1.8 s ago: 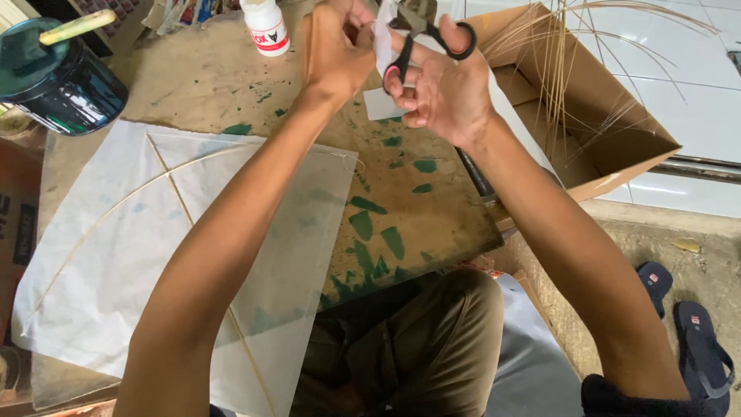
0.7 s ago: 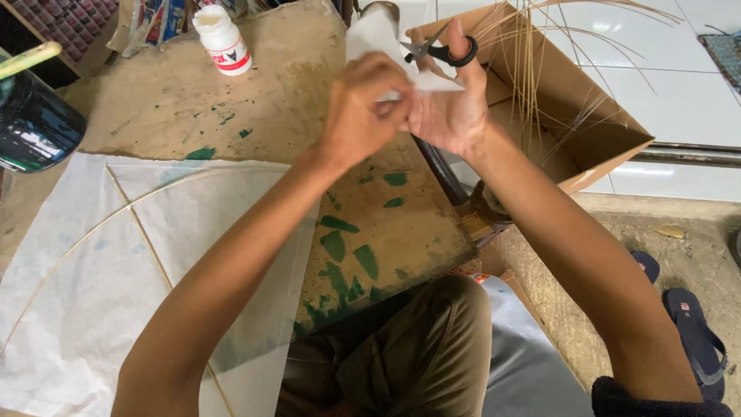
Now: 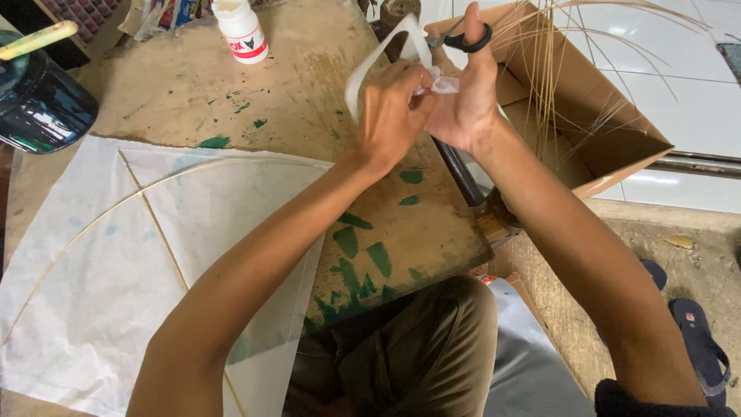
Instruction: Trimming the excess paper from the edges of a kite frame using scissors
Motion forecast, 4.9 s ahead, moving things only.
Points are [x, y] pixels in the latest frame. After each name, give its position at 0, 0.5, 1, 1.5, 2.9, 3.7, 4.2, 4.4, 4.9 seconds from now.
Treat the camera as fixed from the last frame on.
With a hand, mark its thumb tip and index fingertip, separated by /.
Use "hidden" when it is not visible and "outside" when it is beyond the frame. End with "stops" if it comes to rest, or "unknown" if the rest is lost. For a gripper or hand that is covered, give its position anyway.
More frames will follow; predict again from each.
black-handled scissors: [440, 41] [439, 38] [451, 37] [455, 41] [451, 49] [458, 78] [453, 72] [446, 79] [467, 60]
white paper offcut strip: [391, 35] [400, 47] [425, 53] [414, 35] [401, 35] [404, 63] [425, 103] [418, 99] [420, 105]
left hand: [420, 92]/[429, 86] [419, 79]/[433, 78] [418, 83]/[420, 47] [448, 80]/[459, 70] [414, 87]/[434, 86] [412, 103]/[400, 116] [418, 113]/[425, 121] [411, 99]/[420, 92] [415, 110]/[403, 123]
right hand: [477, 16]/[427, 40] [470, 11]/[432, 45] [491, 8]/[412, 17] [476, 12]/[409, 44] [478, 24]/[428, 31] [439, 108]/[472, 73] [433, 109]/[455, 70] [428, 104]/[443, 92] [444, 96]/[469, 59]

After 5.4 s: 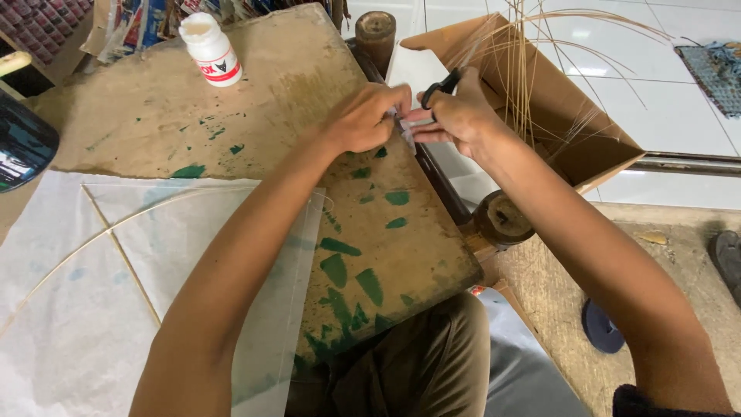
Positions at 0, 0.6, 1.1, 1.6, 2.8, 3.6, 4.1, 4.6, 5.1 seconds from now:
black-handled scissors: [452, 79] [408, 68] [240, 120] [210, 153] [243, 100] [262, 100] [278, 88] [270, 86] [248, 94]
white paper kite with bamboo frame: [144, 292] [144, 292] [236, 288] [230, 288] [152, 331] [169, 314] stops
left hand: [381, 117]/[402, 114] [353, 113]/[365, 112] [202, 182]/[200, 173] [165, 206]/[178, 204] [166, 228]/[193, 235] [235, 148]/[239, 144] [239, 130]/[242, 134] [166, 108]/[171, 114] [130, 134]/[146, 132]
right hand: [426, 99]/[457, 76] [390, 91]/[416, 69] [245, 158]/[240, 133] [220, 179]/[208, 160] [222, 128]/[238, 114] [236, 135]/[252, 124] [245, 118]/[257, 114] [241, 115]/[255, 107] [230, 130]/[241, 110]

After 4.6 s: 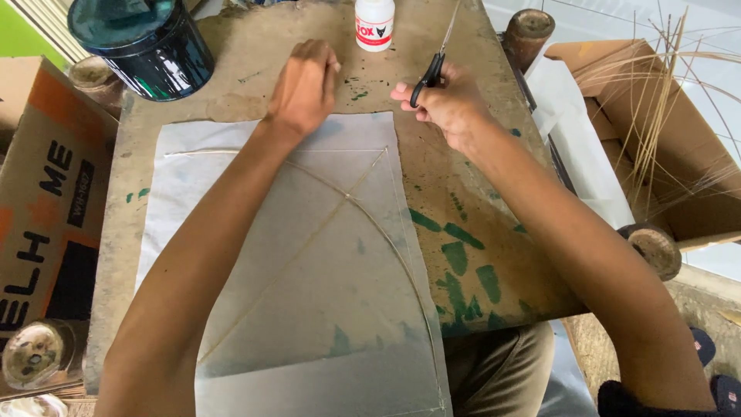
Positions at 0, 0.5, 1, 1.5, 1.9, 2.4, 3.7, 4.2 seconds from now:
black-handled scissors: [435, 65] [407, 69] [358, 85] [360, 77] [368, 72] [383, 72] [389, 80] [394, 90]
left hand: [327, 64]/[330, 71] [282, 81]/[298, 82] [301, 75]/[286, 87] [260, 76]/[269, 81] [267, 75]/[271, 76] [244, 66]/[257, 58] [356, 126]/[352, 122] [362, 122]/[361, 110]
right hand: [397, 87]/[412, 83] [376, 99]/[394, 83] [345, 115]/[360, 95] [354, 103]/[361, 86] [353, 104]/[362, 81] [368, 100]/[378, 84] [384, 111]/[394, 97] [379, 120]/[386, 100]

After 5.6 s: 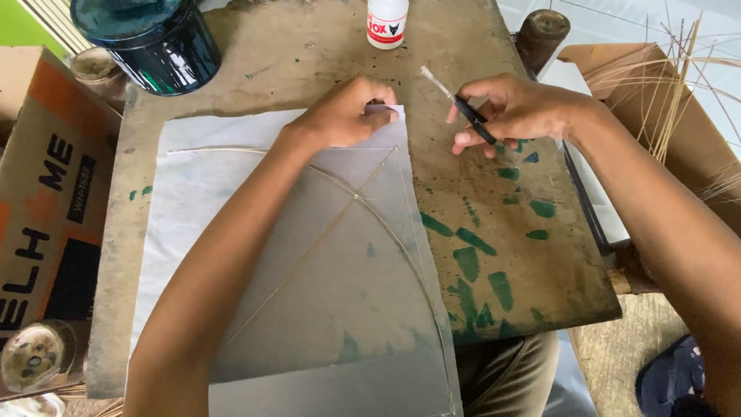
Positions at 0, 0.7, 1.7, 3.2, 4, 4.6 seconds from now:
black-handled scissors: [462, 105] [456, 136] [438, 128] [417, 86] [487, 133] [465, 144]
white paper kite with bamboo frame: [303, 257] [303, 254] [301, 254] [307, 258] [323, 256] [320, 252]
left hand: [394, 113]/[387, 124] [396, 102]/[387, 115] [396, 104]/[390, 118] [394, 111]/[369, 115] [287, 86]/[309, 102] [290, 88]/[298, 97]
right hand: [462, 144]/[449, 126] [466, 160]/[480, 140] [450, 148]/[460, 127] [398, 127]/[405, 94] [468, 177]/[474, 142] [444, 186]/[456, 147]

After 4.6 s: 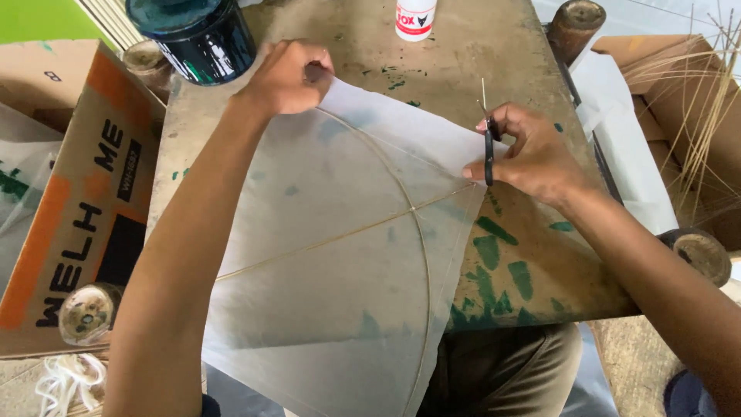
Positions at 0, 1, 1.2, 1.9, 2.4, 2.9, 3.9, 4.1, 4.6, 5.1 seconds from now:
black-handled scissors: [487, 132] [501, 131] [493, 128] [476, 128] [491, 125] [495, 122] [543, 186] [538, 173] [527, 205] [514, 197]
white paper kite with bamboo frame: [342, 235] [349, 224] [343, 220] [329, 218] [329, 220] [322, 218] [329, 216] [329, 213] [325, 217] [322, 216]
left hand: [318, 77]/[326, 86] [326, 57]/[336, 51] [319, 51]/[331, 47] [296, 46]/[313, 43] [416, 111]/[426, 114] [462, 127]/[462, 127] [476, 139]/[484, 140] [482, 135]/[486, 139] [481, 141]/[481, 143] [482, 135]/[481, 145]
right hand: [465, 174]/[478, 135] [479, 172]/[494, 134] [474, 173]/[486, 137] [456, 170]/[471, 136] [467, 157]/[489, 121] [467, 148]/[494, 121] [522, 222]/[524, 199] [519, 215]/[520, 201] [528, 221]/[529, 231] [519, 210]/[526, 217]

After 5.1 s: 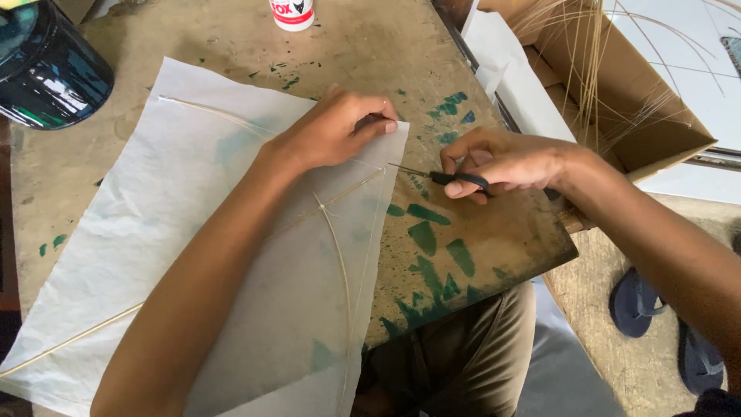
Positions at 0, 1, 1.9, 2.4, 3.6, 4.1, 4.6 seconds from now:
black-handled scissors: [438, 177] [426, 174] [428, 175] [429, 175] [426, 175] [420, 173] [419, 173]
right hand: [444, 190]/[454, 194] [431, 190]/[446, 188] [437, 189]/[455, 189] [437, 195]/[451, 192] [434, 192]/[452, 191] [426, 192]/[440, 165] [425, 193]/[436, 160]

